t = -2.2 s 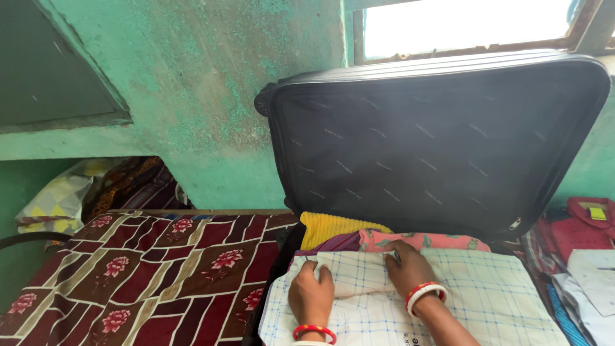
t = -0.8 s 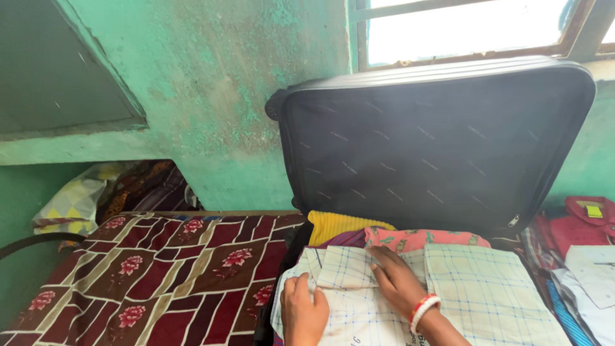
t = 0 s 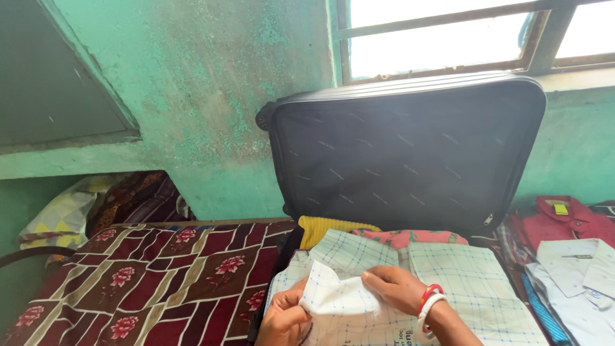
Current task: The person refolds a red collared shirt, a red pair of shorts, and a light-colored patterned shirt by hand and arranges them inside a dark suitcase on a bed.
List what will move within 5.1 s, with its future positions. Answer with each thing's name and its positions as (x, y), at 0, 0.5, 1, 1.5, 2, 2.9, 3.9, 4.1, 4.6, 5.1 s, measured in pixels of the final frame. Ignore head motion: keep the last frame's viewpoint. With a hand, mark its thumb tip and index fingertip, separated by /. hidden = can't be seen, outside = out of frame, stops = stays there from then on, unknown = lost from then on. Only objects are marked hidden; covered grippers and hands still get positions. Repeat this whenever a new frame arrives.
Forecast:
left hand: (305, 315)/(321, 303) (310, 300)/(306, 272) (309, 291)/(310, 252) (307, 300)/(307, 266) (298, 283)/(299, 273) (312, 290)/(305, 293) (303, 284)/(305, 266) (308, 293)/(306, 263) (300, 274)/(306, 263) (297, 318)/(308, 315)
right hand: (367, 276)/(366, 278) (380, 288)/(367, 266) (370, 262)/(369, 261) (370, 254)/(369, 219) (378, 237)/(372, 228) (390, 306)/(373, 311) (384, 274)/(374, 268) (380, 281)/(374, 268) (377, 274)/(382, 273) (388, 322)/(384, 312)

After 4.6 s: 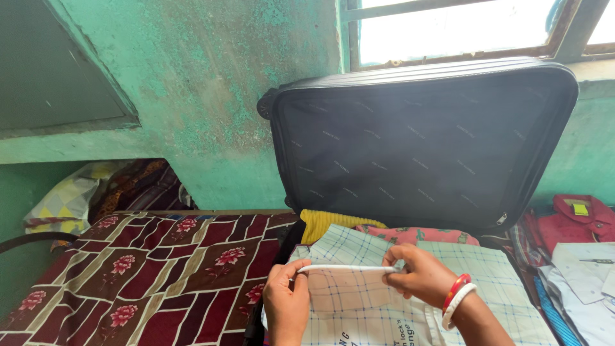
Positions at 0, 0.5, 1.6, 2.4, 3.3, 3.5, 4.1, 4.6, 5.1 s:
left hand: (302, 273)/(308, 262) (297, 317)/(309, 315) (319, 285)/(313, 275) (318, 274)/(318, 274) (322, 290)/(322, 282) (316, 275)/(311, 287) (319, 262)/(312, 267) (333, 251)/(324, 238) (351, 273)/(335, 251)
right hand: (383, 276)/(389, 275) (395, 327)/(390, 317) (382, 284)/(383, 290) (392, 267)/(391, 248) (392, 279)/(387, 277) (388, 264)/(389, 257) (386, 264)/(391, 251) (376, 264)/(376, 246) (364, 283)/(369, 260)

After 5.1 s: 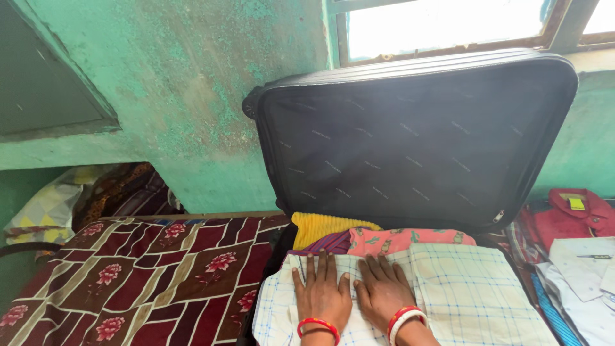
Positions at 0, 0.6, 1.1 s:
white shirt with blue checks: (355, 304) (357, 308) (373, 305)
left hand: (346, 275)/(329, 253) (346, 272)/(327, 253) (399, 267)/(381, 252)
right hand: (359, 284)/(363, 260) (362, 279)/(363, 257) (439, 259)/(430, 249)

